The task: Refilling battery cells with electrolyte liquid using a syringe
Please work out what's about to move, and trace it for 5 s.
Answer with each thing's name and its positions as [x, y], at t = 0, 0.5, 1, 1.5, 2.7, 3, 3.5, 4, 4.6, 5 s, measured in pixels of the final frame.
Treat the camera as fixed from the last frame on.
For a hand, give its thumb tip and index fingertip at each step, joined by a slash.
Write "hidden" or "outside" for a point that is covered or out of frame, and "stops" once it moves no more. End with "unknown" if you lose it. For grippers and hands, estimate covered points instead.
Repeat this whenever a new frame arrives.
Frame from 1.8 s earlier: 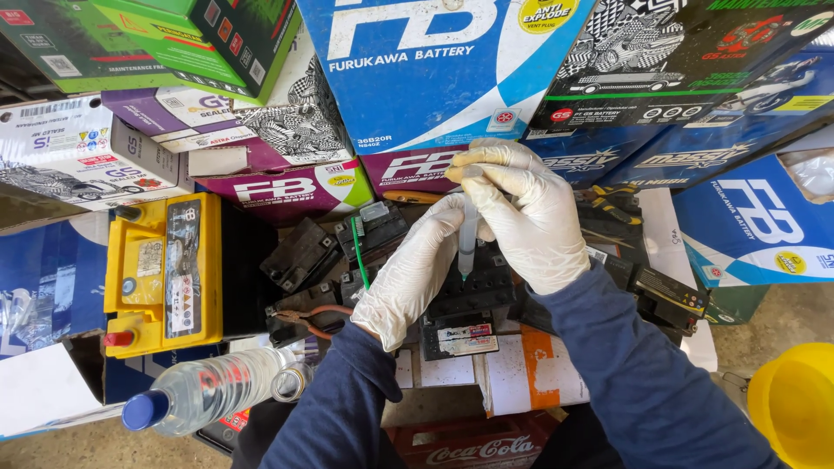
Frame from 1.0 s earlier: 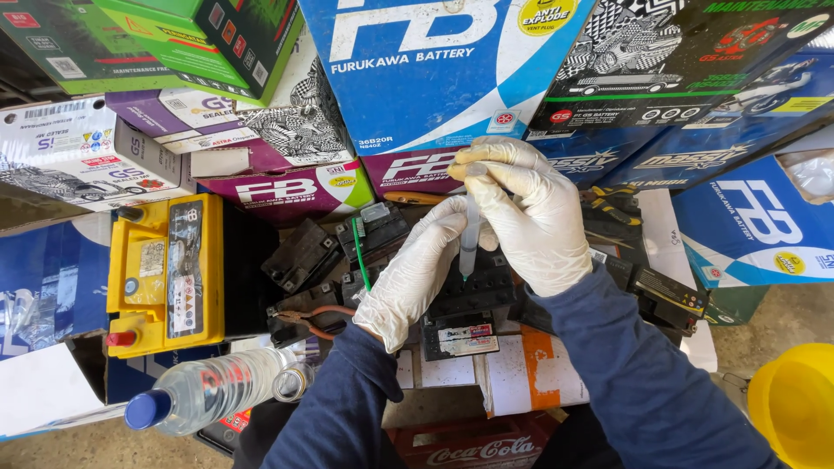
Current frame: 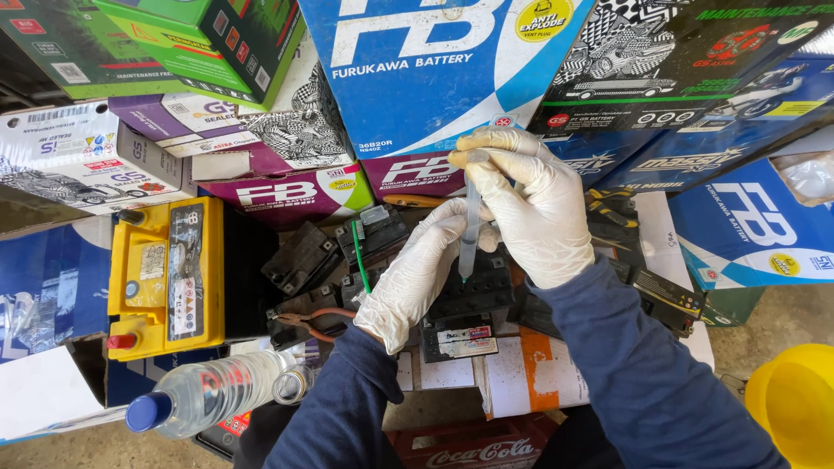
clear plastic syringe: [470, 232] [469, 233] [465, 231] [470, 231] outside outside outside outside outside outside
left hand: [471, 217]/[489, 205] [472, 219]/[492, 212] [461, 220]/[487, 212] [467, 220]/[492, 211] outside outside outside outside [778, 464]/[822, 437] [768, 461]/[802, 428]
right hand: [468, 166]/[463, 157] [468, 150]/[460, 143] [462, 155]/[444, 152] [478, 157]/[452, 152] outside/[829, 437] outside outside outside [801, 464]/[827, 444] [808, 463]/[825, 446]

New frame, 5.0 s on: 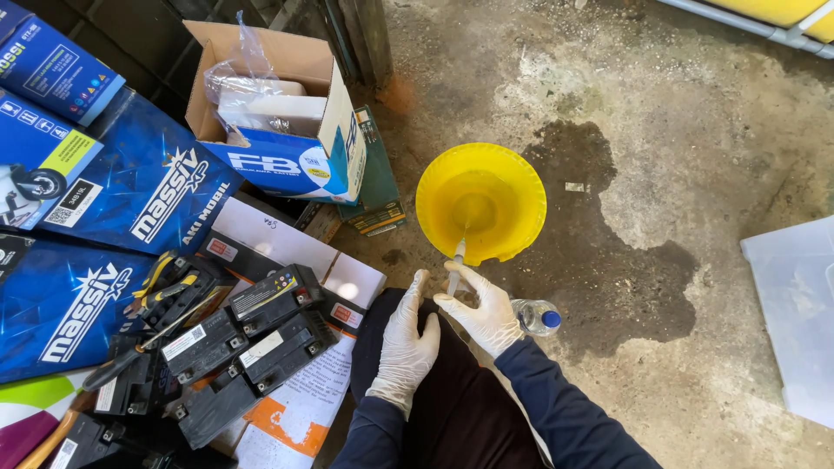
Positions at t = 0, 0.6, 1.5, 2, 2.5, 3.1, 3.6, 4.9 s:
clear plastic syringe: [456, 268] [453, 266] [450, 261] [351, 315] outside outside outside outside
left hand: [431, 318]/[422, 274] [432, 316]/[419, 272] [427, 319]/[416, 277] [325, 421]/[297, 375] outside outside outside outside
right hand: [439, 298]/[445, 266] [436, 292]/[445, 265] [439, 286]/[440, 270] [368, 337]/[351, 304] outside outside outside outside

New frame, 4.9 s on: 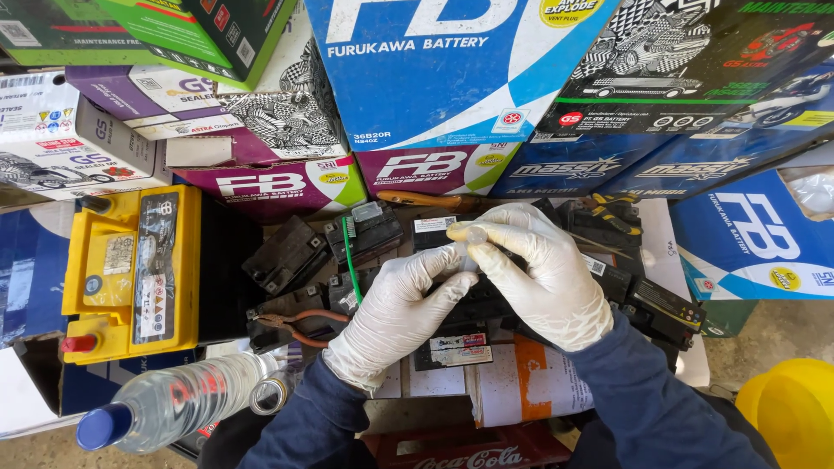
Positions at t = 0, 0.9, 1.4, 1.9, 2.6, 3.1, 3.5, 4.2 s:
left hand: [472, 279]/[482, 257] [471, 278]/[475, 239] [471, 276]/[473, 245] [472, 276]/[475, 246] [472, 279]/[476, 253] [471, 279]/[476, 251] [471, 275]/[482, 249] [460, 237]/[479, 206]
right hand: [474, 246]/[457, 229] [469, 235]/[455, 218] [469, 233]/[456, 215] [471, 229]/[458, 213] [472, 227]/[462, 208] [472, 226]/[466, 209] [471, 223]/[463, 209] [471, 221]/[461, 201]

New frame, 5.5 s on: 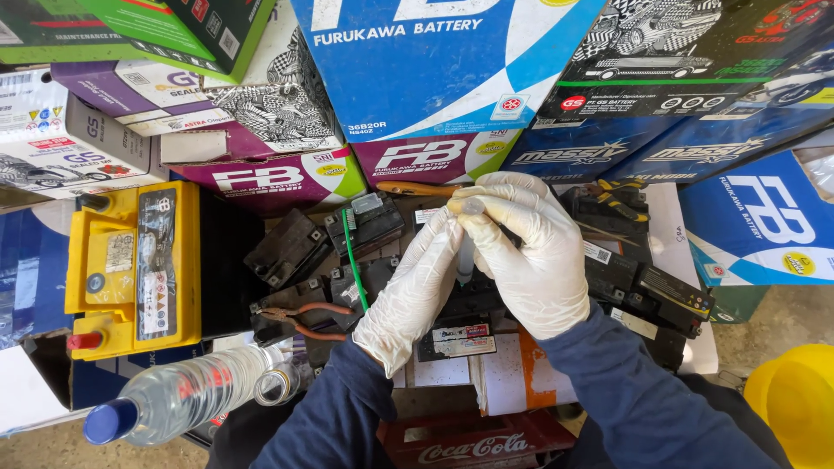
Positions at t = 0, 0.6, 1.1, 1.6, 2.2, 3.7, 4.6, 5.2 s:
left hand: [456, 231]/[469, 198] [455, 235]/[466, 204] [456, 228]/[472, 198] [458, 226]/[483, 200] [462, 228]/[483, 207] [466, 232]/[477, 257] [467, 231]/[485, 265] [464, 235]/[494, 228]
right hand: [467, 212]/[460, 198] [465, 206]/[461, 194] [468, 209]/[462, 196] [465, 217]/[456, 204] [469, 209]/[459, 196] [476, 197]/[465, 186] [476, 194]/[466, 179] [481, 188]/[469, 174]

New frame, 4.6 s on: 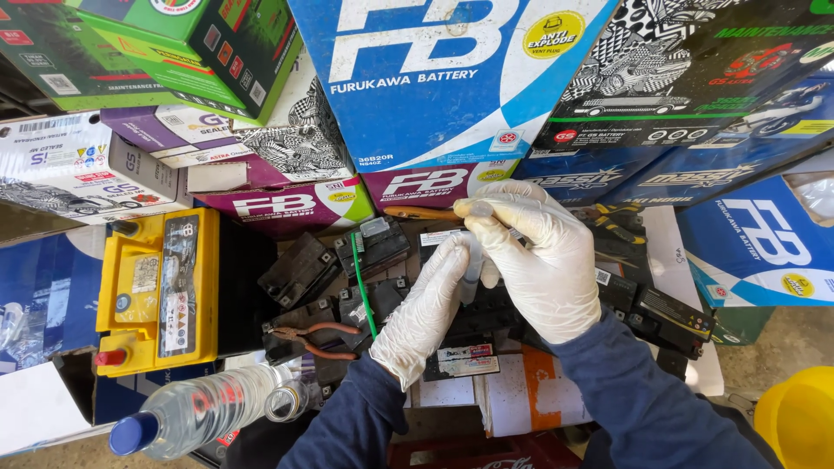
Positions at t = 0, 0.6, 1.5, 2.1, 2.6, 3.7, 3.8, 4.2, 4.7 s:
left hand: [466, 249]/[483, 281] [463, 253]/[492, 246] [467, 255]/[499, 256] [470, 253]/[501, 266] stops
right hand: [474, 215]/[465, 202] [478, 209]/[466, 197] [480, 206]/[468, 194] [480, 199]/[471, 186] stops

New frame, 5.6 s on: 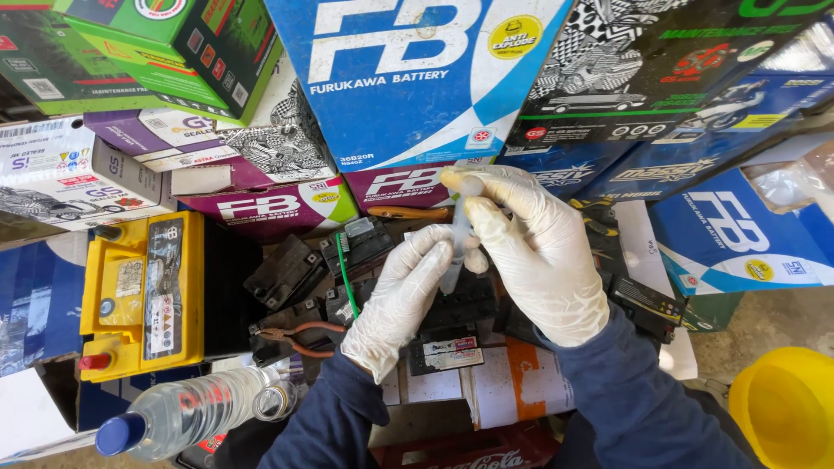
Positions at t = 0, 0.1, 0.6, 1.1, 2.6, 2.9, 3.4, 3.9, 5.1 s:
clear plastic syringe: [459, 244] [449, 238] [494, 365] outside outside [827, 456] [807, 450] [812, 459] [810, 457]
left hand: [449, 247]/[478, 244] [441, 249]/[469, 240] [523, 336]/[529, 330] outside outside/[824, 446] outside/[814, 445] [810, 451]/[791, 423] outside/[793, 419] outside/[791, 421]
right hand: [470, 202]/[451, 174] [484, 211]/[469, 170] [639, 459]/[594, 307] outside [774, 454]/[808, 436] [754, 450]/[800, 429] [755, 441]/[785, 423] [781, 457]/[794, 438] [774, 449]/[791, 437]

